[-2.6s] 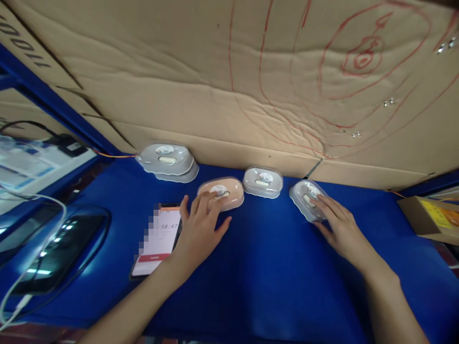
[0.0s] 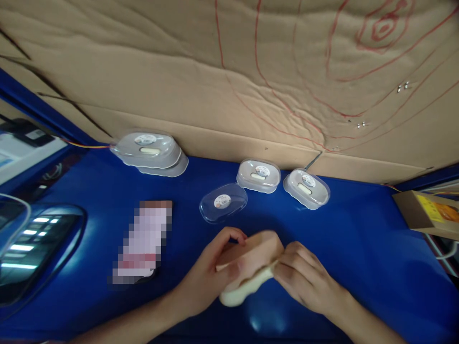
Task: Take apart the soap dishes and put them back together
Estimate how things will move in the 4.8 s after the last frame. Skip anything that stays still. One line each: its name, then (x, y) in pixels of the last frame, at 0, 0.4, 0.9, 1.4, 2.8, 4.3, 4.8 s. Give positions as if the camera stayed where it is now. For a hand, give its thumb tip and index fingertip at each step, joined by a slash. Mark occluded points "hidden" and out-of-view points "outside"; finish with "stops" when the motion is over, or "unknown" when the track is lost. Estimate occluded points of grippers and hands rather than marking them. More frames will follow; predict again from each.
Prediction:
clear soap dish lid with sticker: (223, 203) (223, 203) (223, 203) (218, 185) (209, 188) (209, 186) (247, 216)
peach slotted soap dish tray: (249, 257) (246, 230) (236, 222) (232, 215) (253, 221) (246, 237) (243, 248)
cream soap dish base: (248, 285) (237, 279) (251, 270) (251, 256) (266, 283) (247, 236) hidden
left hand: (244, 257)/(241, 243) (246, 256)/(246, 231) (234, 244)/(247, 224) (219, 201)/(218, 181) (247, 309)/(250, 292) (229, 211)/(231, 194) (242, 243)/(242, 205)
right hand: (278, 272)/(269, 276) (260, 274)/(252, 275) (251, 307)/(252, 285) (253, 289)/(247, 276) (268, 242)/(258, 231) (263, 258)/(251, 244) (267, 259)/(265, 231)

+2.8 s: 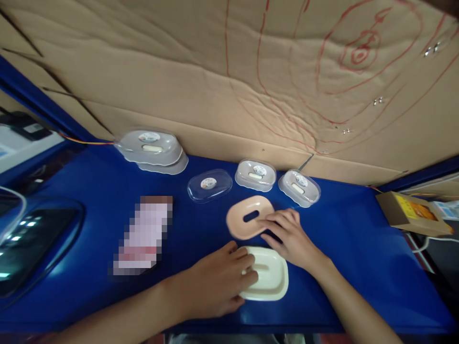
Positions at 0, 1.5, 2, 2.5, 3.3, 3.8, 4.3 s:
clear soap dish lid with sticker: (209, 184) (209, 183) (244, 211) (245, 234) (249, 226) (244, 219) (205, 179)
peach slotted soap dish tray: (250, 217) (244, 231) (241, 240) (245, 241) (249, 232) (244, 224) (205, 184)
cream soap dish base: (261, 273) (244, 230) hidden hidden hidden hidden hidden
left hand: (244, 297)/(247, 282) (228, 205)/(230, 190) (240, 235)/(241, 201) (234, 261)/(253, 213) (241, 255)/(255, 214) (236, 238)/(245, 206) (251, 191)/(258, 169)
right hand: (264, 235)/(255, 226) (259, 251)/(248, 237) (263, 251)/(262, 223) (260, 257)/(250, 234) (257, 249)/(244, 234) (257, 245)/(254, 220) (263, 235)/(260, 211)

